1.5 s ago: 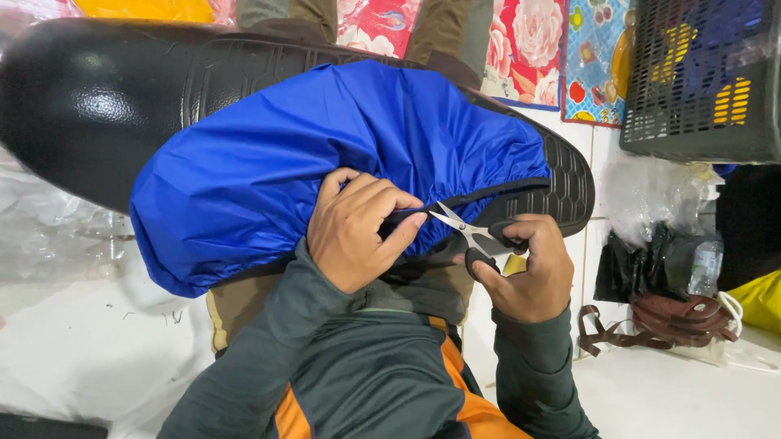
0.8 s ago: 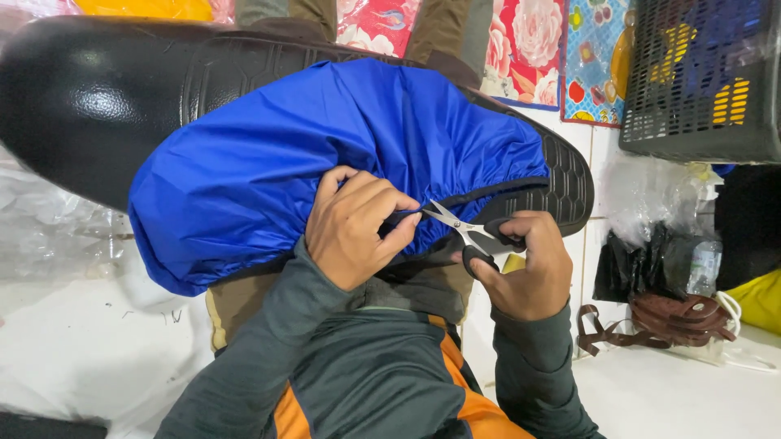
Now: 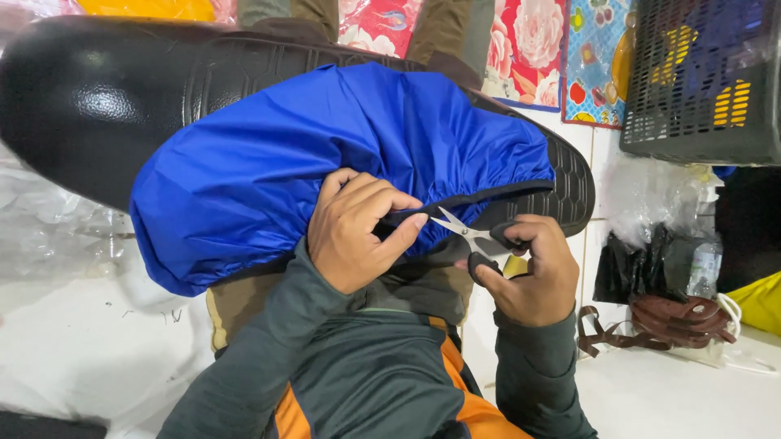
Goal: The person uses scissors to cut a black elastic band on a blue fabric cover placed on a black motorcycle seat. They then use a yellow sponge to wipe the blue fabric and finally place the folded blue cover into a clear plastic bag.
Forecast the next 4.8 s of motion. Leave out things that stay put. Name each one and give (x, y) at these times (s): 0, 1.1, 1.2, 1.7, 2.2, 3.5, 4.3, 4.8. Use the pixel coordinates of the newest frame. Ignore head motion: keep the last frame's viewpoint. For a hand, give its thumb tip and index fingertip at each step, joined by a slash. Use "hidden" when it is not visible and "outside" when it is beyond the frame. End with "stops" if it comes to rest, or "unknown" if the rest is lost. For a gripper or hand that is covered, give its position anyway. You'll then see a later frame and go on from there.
black-handled scissors: (470, 234) (453, 244) (453, 243) (470, 236) (464, 230) (473, 232) (452, 239) (457, 241)
right hand: (471, 259)/(505, 237) (452, 268)/(483, 272) (451, 269)/(483, 274) (454, 256)/(493, 250) (463, 255)/(497, 237) (479, 259)/(511, 237) (444, 260)/(483, 245) (457, 258)/(486, 251)

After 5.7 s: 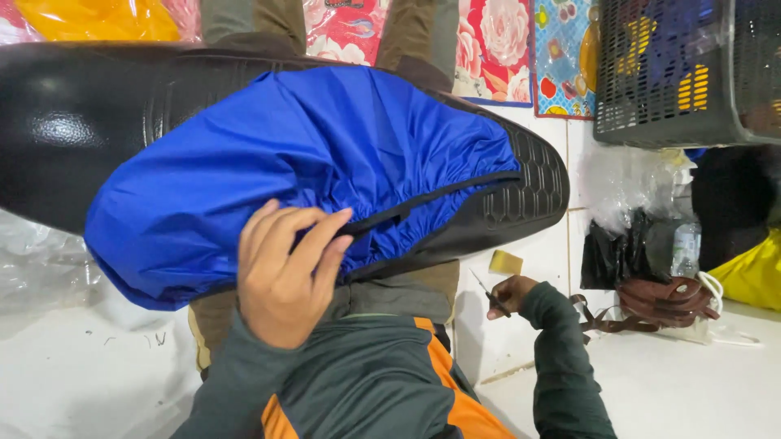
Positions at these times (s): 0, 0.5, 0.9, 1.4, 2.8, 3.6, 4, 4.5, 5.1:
black-handled scissors: (493, 299) (464, 280) (438, 317) stops
blue fabric seat cover: (299, 171) (295, 172) (300, 174) (293, 173) (280, 175) (269, 178) (241, 183) (267, 162) (271, 171)
left hand: (353, 234)/(349, 210) (204, 294)/(182, 299) (207, 291)/(164, 279) (179, 293)/(168, 284) (145, 306)/(105, 304) (253, 247)/(257, 230) (248, 225)/(268, 224) (262, 221)/(285, 220) (245, 242)/(253, 225)
right hand: (492, 316)/(504, 309) (470, 284)/(477, 281) (470, 292)/(467, 290) (417, 221)/(435, 195) (437, 189)/(446, 183) (367, 236)/(346, 198) (389, 34)/outside (377, 164)/(243, 149) (399, 212)/(386, 172)

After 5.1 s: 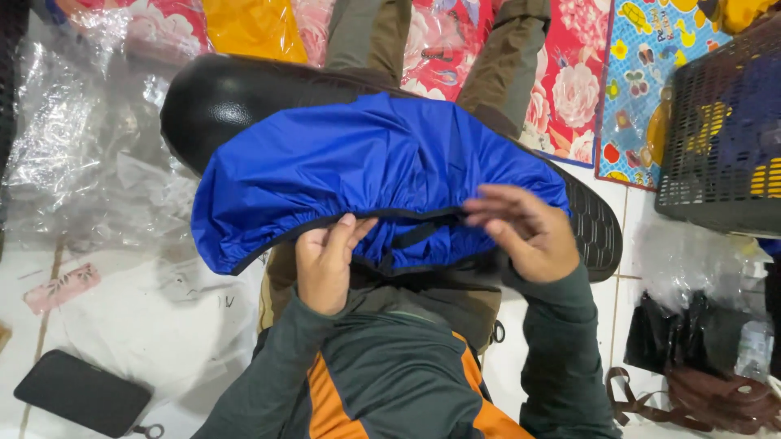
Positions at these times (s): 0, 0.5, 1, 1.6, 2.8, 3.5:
blue fabric seat cover: (376, 177) (369, 179) (393, 180) (420, 56) (396, 45) (401, 115)
left hand: (348, 226)/(355, 214) (280, 253)/(288, 227) (219, 162)/(220, 154) (176, 35)/(170, 14) (180, 107)/(177, 103) (202, 178)/(204, 154)
right hand: (487, 225)/(482, 190) (530, 229)/(540, 209) (618, 188)/(611, 181) (646, 174)/(645, 166) (553, 33)/(555, 37) (602, 231)/(604, 211)

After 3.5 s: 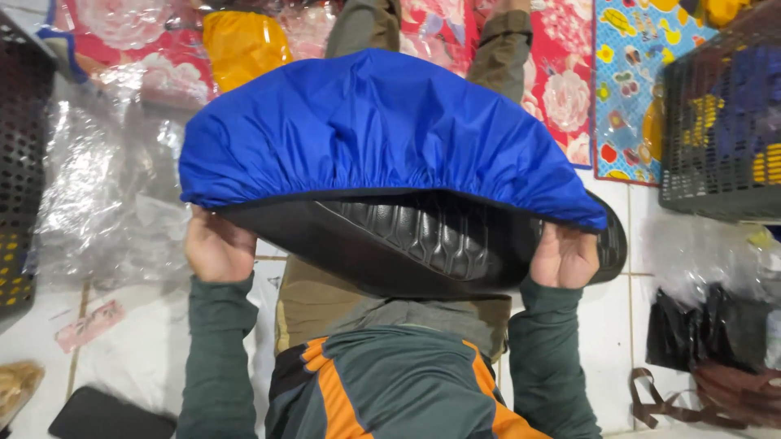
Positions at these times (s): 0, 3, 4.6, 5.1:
blue fabric seat cover: (384, 134) (440, 150) (447, 212) (441, 208)
left hand: (204, 209)/(205, 187) (281, 83)/(295, 79) (264, 162)/(267, 145) (239, 142)/(243, 136)
right hand: (595, 228)/(594, 208) (637, 253)/(635, 245) (648, 315)/(630, 307) (626, 319)/(581, 292)

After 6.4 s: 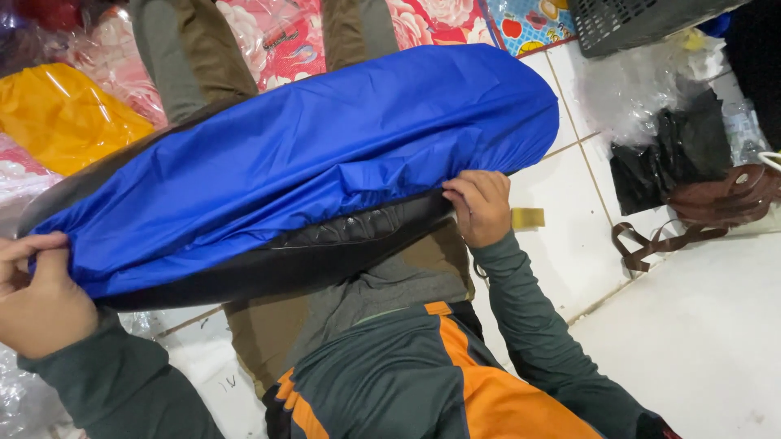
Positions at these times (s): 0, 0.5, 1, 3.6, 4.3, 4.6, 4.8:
blue fabric seat cover: (311, 165) (323, 188) (315, 179) (294, 175) (297, 178) (288, 176) (290, 175)
yellow sponge: (527, 218) (527, 218) (525, 220) (402, 121) (241, 108) (408, 85) (525, 92)
left hand: (59, 243)/(56, 244) (65, 247)/(67, 234) (59, 241)/(69, 226) (61, 229)/(73, 210) (77, 232)/(81, 208) (75, 234)/(83, 209) (80, 233)/(87, 211)
right hand: (445, 192)/(447, 183) (443, 236)/(445, 233) (500, 209)/(499, 208) (411, 122)/(411, 97) (253, 104)/(259, 68) (414, 85)/(419, 67) (536, 95)/(538, 82)

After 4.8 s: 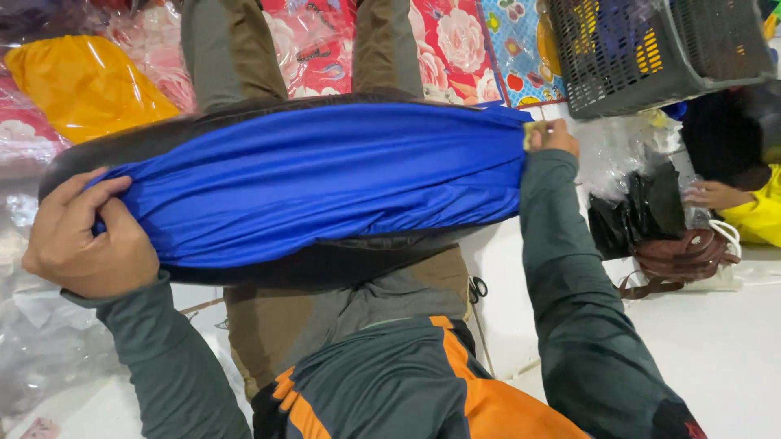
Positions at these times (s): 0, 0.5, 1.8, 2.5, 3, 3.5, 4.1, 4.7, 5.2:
blue fabric seat cover: (323, 177) (322, 179) (323, 195) (318, 199) (330, 193) (331, 193) (328, 187) (314, 182) (339, 173)
yellow sponge: (535, 134) (435, 107) (363, 134) (493, 90) (539, 222) (545, 207) (446, 176) (485, 143) (142, 239)
left hand: (108, 203)/(121, 183) (94, 203)/(109, 189) (85, 210)/(99, 186) (78, 199)/(95, 181) (84, 202)/(101, 186) (82, 205)/(97, 184) (85, 200)/(96, 176) (83, 193)/(76, 165) (101, 197)/(79, 164)
right hand: (543, 138)/(546, 126) (437, 103)/(441, 68) (367, 145)/(362, 114) (503, 87)/(509, 73) (542, 202)/(546, 201) (549, 203)/(547, 197) (447, 184)/(447, 163) (489, 141)/(497, 122) (175, 232)/(152, 209)

